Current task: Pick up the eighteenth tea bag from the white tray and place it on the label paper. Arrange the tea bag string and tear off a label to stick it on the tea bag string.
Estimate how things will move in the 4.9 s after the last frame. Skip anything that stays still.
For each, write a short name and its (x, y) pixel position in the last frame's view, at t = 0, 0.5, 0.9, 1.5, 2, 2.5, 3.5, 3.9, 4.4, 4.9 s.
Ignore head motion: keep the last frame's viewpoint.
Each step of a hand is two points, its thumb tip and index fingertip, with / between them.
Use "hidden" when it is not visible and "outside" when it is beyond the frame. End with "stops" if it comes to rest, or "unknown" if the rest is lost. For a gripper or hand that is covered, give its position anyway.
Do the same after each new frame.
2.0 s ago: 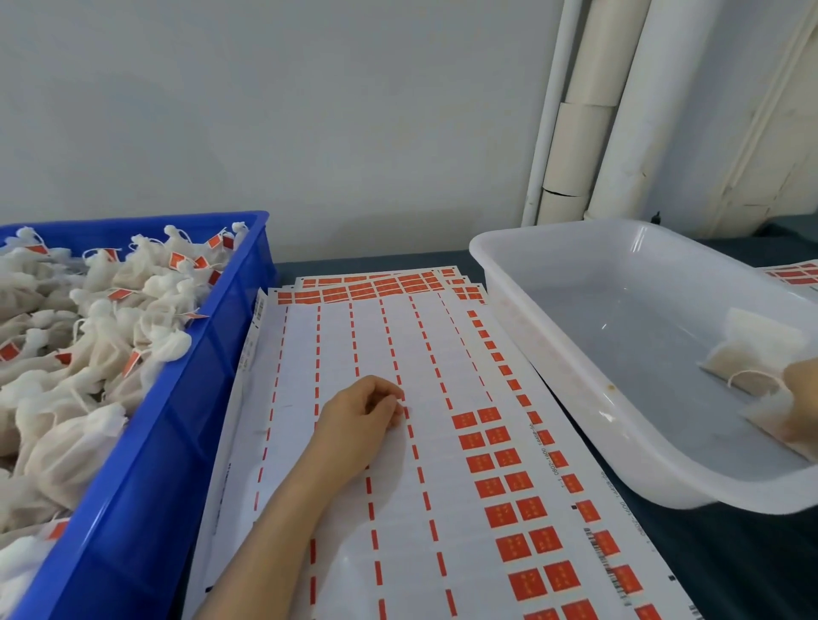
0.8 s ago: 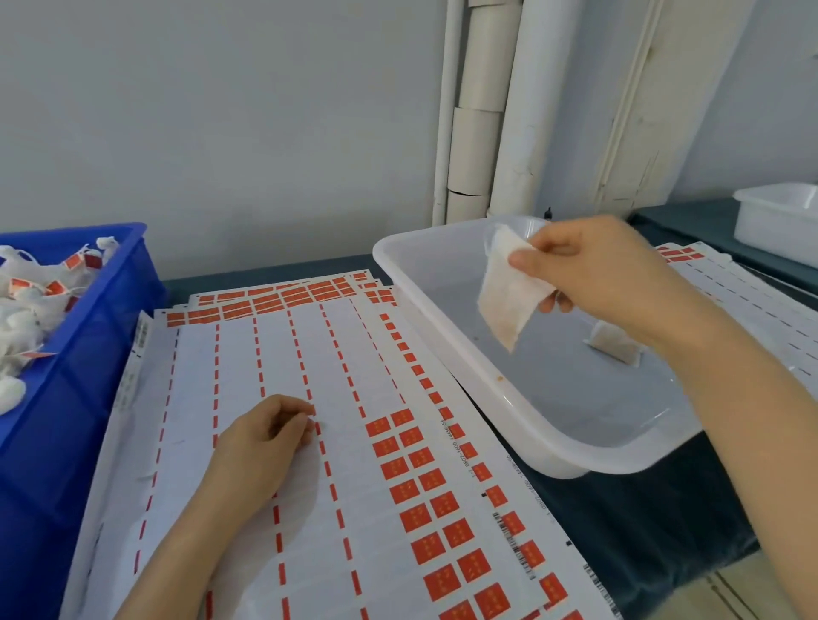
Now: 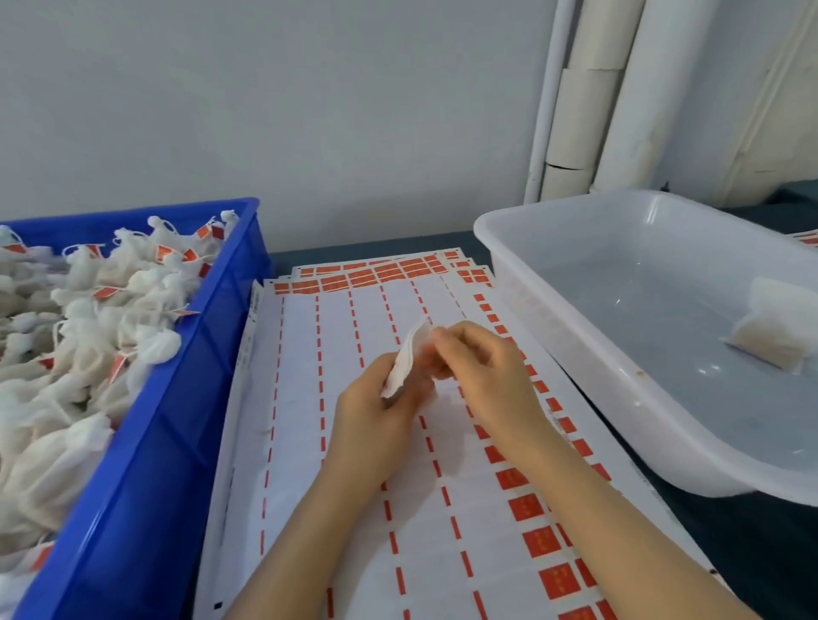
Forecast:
white drawstring tea bag: (406, 363) (414, 388) (407, 394) (404, 404) (400, 406) (406, 396) (414, 372) (395, 383) (384, 372) (397, 391)
left hand: (429, 371)/(429, 358) (426, 361)/(427, 350) (410, 348)/(417, 350) (424, 355)/(428, 359) (412, 358)/(418, 363) (444, 389)/(438, 369) (411, 384)/(415, 388) (393, 348)/(403, 388) (394, 374)/(385, 367) (393, 377)/(393, 361)
right hand: (429, 326)/(420, 345) (433, 346)/(434, 345) (431, 354)/(429, 348) (429, 359)/(431, 363) (454, 342)/(453, 346) (461, 323)/(436, 338) (420, 372)/(433, 369) (405, 396)/(415, 389) (404, 403)/(410, 397) (404, 406)/(407, 401)

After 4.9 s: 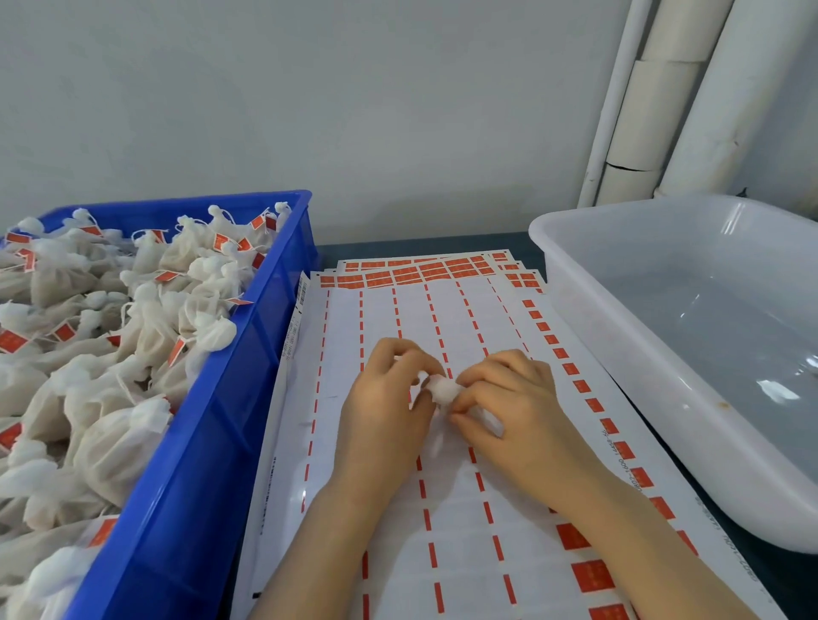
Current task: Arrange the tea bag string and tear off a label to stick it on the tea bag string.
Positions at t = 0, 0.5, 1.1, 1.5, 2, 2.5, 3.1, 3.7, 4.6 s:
white drawstring tea bag: (442, 396) (436, 392) (451, 416) (464, 432) (468, 440) (463, 440) (460, 427) (466, 447) (479, 445)
left hand: (438, 381)/(440, 365) (434, 362)/(441, 381) (446, 363)/(468, 383) (460, 380)/(478, 407) (477, 391)/(490, 400) (461, 398)/(481, 407) (455, 373)/(469, 383) (470, 395)/(487, 402) (500, 417)/(492, 369)
right hand: (449, 413)/(451, 408) (447, 408)/(458, 400) (457, 384)/(459, 388) (463, 387)/(461, 382) (461, 381)/(446, 363) (453, 394)/(452, 390) (471, 378)/(467, 393) (478, 376)/(460, 371) (511, 352)/(520, 363)

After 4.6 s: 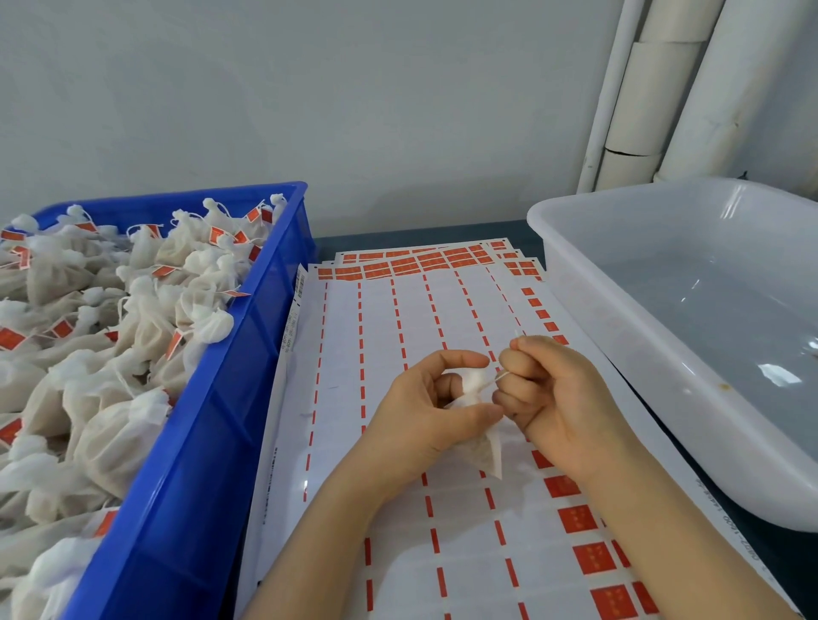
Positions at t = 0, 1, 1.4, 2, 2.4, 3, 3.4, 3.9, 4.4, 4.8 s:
white drawstring tea bag: (479, 432) (477, 442) (475, 432) (492, 475) (499, 486) (496, 489) (494, 491) (492, 496) stops
left hand: (501, 403)/(492, 356) (493, 384)/(497, 380) (497, 394)/(496, 387) (506, 401)/(505, 405) (488, 372)/(508, 376) (479, 371)/(485, 378) (475, 371)/(484, 378) (491, 383)/(496, 392) (495, 388)/(499, 397) (493, 387)/(492, 398)
right hand: (510, 339)/(519, 349) (518, 326)/(497, 334) (522, 333)/(519, 338) (523, 333)/(501, 337) (492, 354)/(472, 356) (525, 370)/(520, 352) (503, 424)/(505, 372) (499, 428)/(514, 372) (497, 428)/(504, 391) (535, 397)/(569, 342)

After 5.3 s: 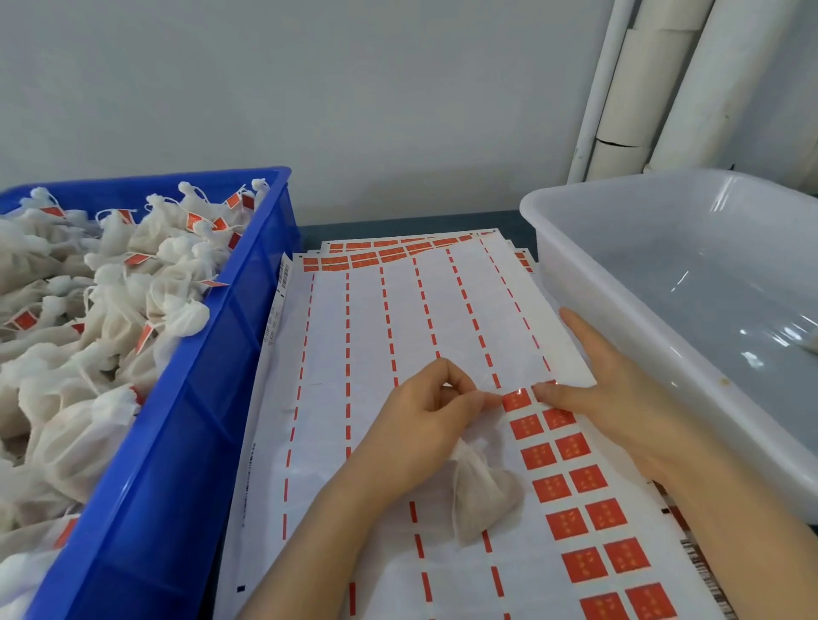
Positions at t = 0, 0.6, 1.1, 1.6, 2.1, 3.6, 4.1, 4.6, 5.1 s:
left hand: (487, 382)/(483, 394) (478, 384)/(477, 394) (475, 387)/(476, 398) (475, 386)/(475, 396) (478, 388)/(476, 396) (504, 408)/(491, 421) (502, 409)/(499, 421) (494, 404)/(490, 420) (491, 387)/(488, 394)
right hand: (518, 380)/(545, 330) (485, 419)/(510, 358) (494, 419)/(502, 379) (496, 403)/(497, 382) (510, 393)/(506, 380) (508, 402)/(504, 398) (510, 394)/(508, 395) (491, 402)/(496, 396) (563, 391)/(584, 356)

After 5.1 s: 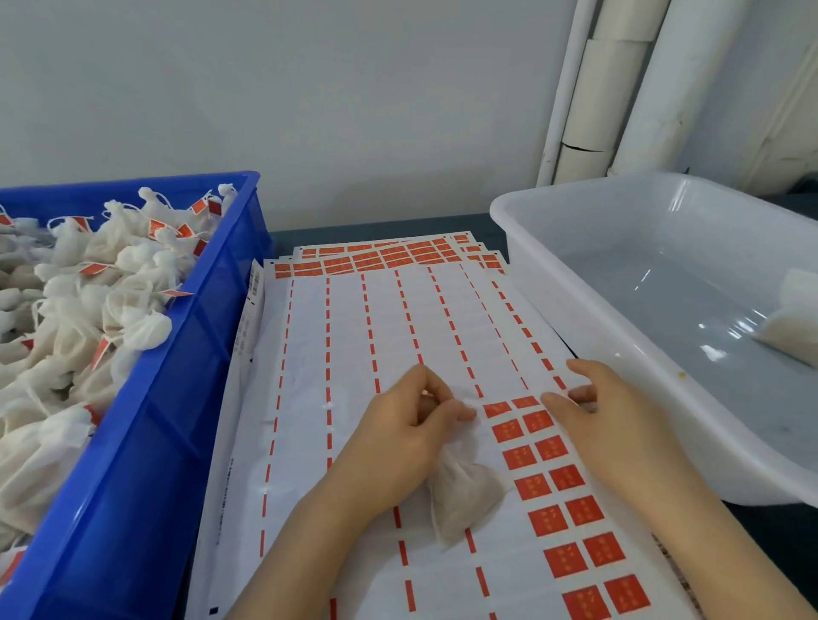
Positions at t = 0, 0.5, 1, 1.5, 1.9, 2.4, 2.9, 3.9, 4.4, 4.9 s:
white drawstring tea bag: (463, 495) (483, 499) hidden hidden hidden hidden (472, 482) (434, 447) (430, 439) (421, 427)
white sheet of red labels: (399, 424) (390, 410) (387, 403) (394, 396) (394, 397) (393, 404) (390, 411) stops
red folding sticker label: (511, 405) (511, 405) (511, 405) (521, 400) (518, 407) (512, 404) (481, 386) (446, 332) (482, 335) (427, 329)
left hand: (465, 390)/(462, 396) (514, 384)/(515, 393) (548, 414)/(522, 393) (546, 405)/(546, 396) (546, 405)/(541, 401) (540, 410)/(534, 376) (497, 380)/(503, 389) (423, 333)/(452, 341) (412, 330)/(408, 324) (400, 324)/(416, 321)
right hand: (535, 391)/(554, 355) (527, 388)/(517, 401) (546, 400)/(517, 399) (551, 394)/(519, 391) (547, 400)/(520, 404) (559, 400)/(523, 397) (550, 372)/(529, 386) (454, 357)/(466, 337) (487, 317)/(483, 312) (456, 329)/(441, 309)

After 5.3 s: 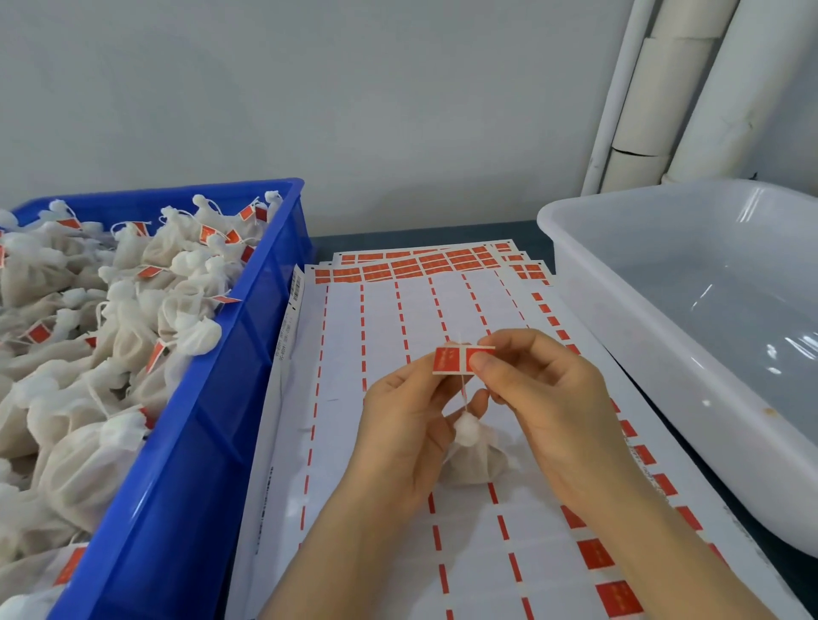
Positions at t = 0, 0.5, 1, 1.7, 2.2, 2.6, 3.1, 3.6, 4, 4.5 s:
white drawstring tea bag: (473, 451) (478, 456) (474, 452) (459, 444) (450, 441) (458, 443) (460, 445) (465, 442) stops
red folding sticker label: (463, 359) (471, 360) (466, 351) (479, 353) (467, 348) (470, 344) (471, 345) (474, 350) (469, 362) (453, 376)
left hand: (462, 347)/(484, 347) (463, 349)/(490, 351) (480, 362)/(490, 346) (478, 365)/(477, 332) (457, 343)/(470, 340) (463, 342)/(474, 340) (462, 343)/(477, 342) (464, 348)/(482, 347) (460, 347)/(464, 352) (442, 365)/(455, 374)
right hand: (473, 355)/(478, 341) (473, 350)/(480, 345) (488, 338)/(500, 322) (485, 338)/(480, 347) (466, 359)/(489, 328) (479, 347)/(520, 327) (479, 346)/(529, 333) (477, 356)/(476, 342) (476, 360)/(469, 350) (454, 372)/(459, 380)

